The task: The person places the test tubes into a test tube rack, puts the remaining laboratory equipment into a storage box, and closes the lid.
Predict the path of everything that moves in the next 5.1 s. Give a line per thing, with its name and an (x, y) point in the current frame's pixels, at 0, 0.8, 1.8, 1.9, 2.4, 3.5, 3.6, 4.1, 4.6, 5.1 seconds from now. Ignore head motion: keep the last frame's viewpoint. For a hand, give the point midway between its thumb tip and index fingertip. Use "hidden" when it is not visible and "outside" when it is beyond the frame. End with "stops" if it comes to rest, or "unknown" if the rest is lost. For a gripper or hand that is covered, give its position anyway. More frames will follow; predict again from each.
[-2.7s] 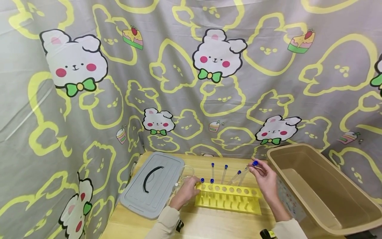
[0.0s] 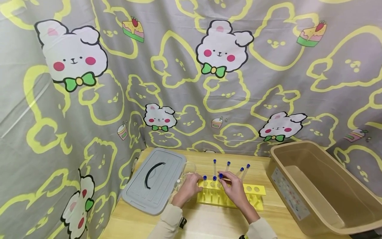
clear test tube with blue cap: (214, 169) (214, 169) (214, 169) (214, 169) (214, 169) (214, 169) (214, 169) (215, 168) (217, 164) (222, 157)
right hand: (219, 178) (220, 180) (224, 158) (223, 156) (220, 156) (215, 165) (214, 165) (216, 168) (217, 160) (220, 148)

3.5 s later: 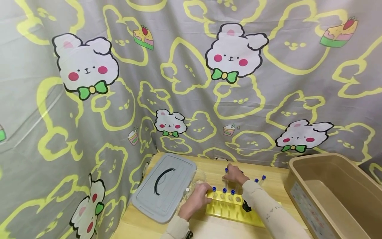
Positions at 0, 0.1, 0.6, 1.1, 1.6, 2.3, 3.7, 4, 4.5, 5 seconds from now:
clear test tube with blue cap: (226, 179) (226, 179) (226, 178) (228, 174) (233, 167) (239, 168) (245, 185) (242, 188) (241, 192) (239, 197)
right hand: (226, 174) (226, 174) (228, 177) (229, 169) (232, 157) (240, 158) (248, 180) (245, 184) (243, 190) (242, 194)

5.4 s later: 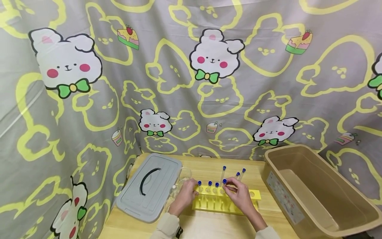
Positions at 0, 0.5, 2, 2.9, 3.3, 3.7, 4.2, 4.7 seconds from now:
right hand: (224, 188) (224, 188) (227, 189) (233, 171) (231, 161) (228, 160) (226, 161) (226, 163)

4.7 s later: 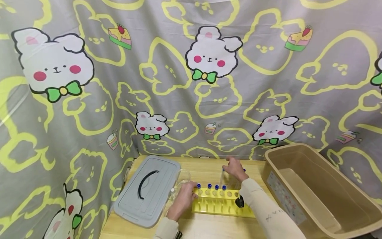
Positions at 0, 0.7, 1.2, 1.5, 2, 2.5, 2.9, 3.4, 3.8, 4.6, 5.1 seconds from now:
clear test tube with blue cap: (222, 177) (222, 177) (222, 177) (222, 177) (221, 176) (223, 174) (225, 169) (229, 169) (232, 168) (235, 169) (234, 172)
right hand: (225, 164) (225, 169) (223, 172) (222, 173) (224, 173) (226, 169) (229, 159) (232, 156) (235, 154) (238, 156) (240, 161)

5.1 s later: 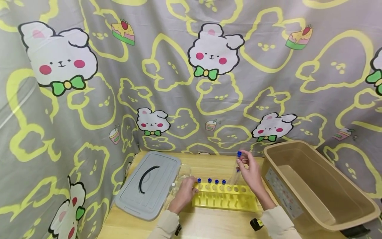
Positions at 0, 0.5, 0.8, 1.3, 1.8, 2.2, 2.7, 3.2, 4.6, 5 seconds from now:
clear test tube with blue cap: (235, 167) (235, 171) (233, 174) (233, 179) (232, 184) (230, 185) (229, 187) (229, 187) (229, 191) (229, 191)
right hand: (240, 156) (239, 162) (238, 166) (236, 173) (235, 179) (233, 181) (231, 183) (231, 183) (239, 182) (241, 170)

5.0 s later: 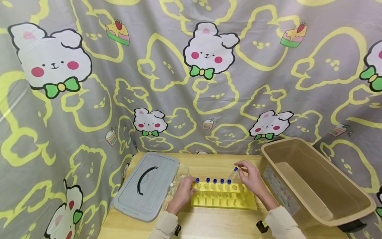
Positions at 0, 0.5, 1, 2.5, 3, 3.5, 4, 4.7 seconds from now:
clear test tube with blue cap: (232, 175) (232, 175) (232, 175) (229, 174) (231, 166) (228, 158) (231, 161) (244, 164)
right hand: (239, 168) (232, 166) (232, 170) (231, 175) (229, 167) (233, 162) (238, 165) (245, 163)

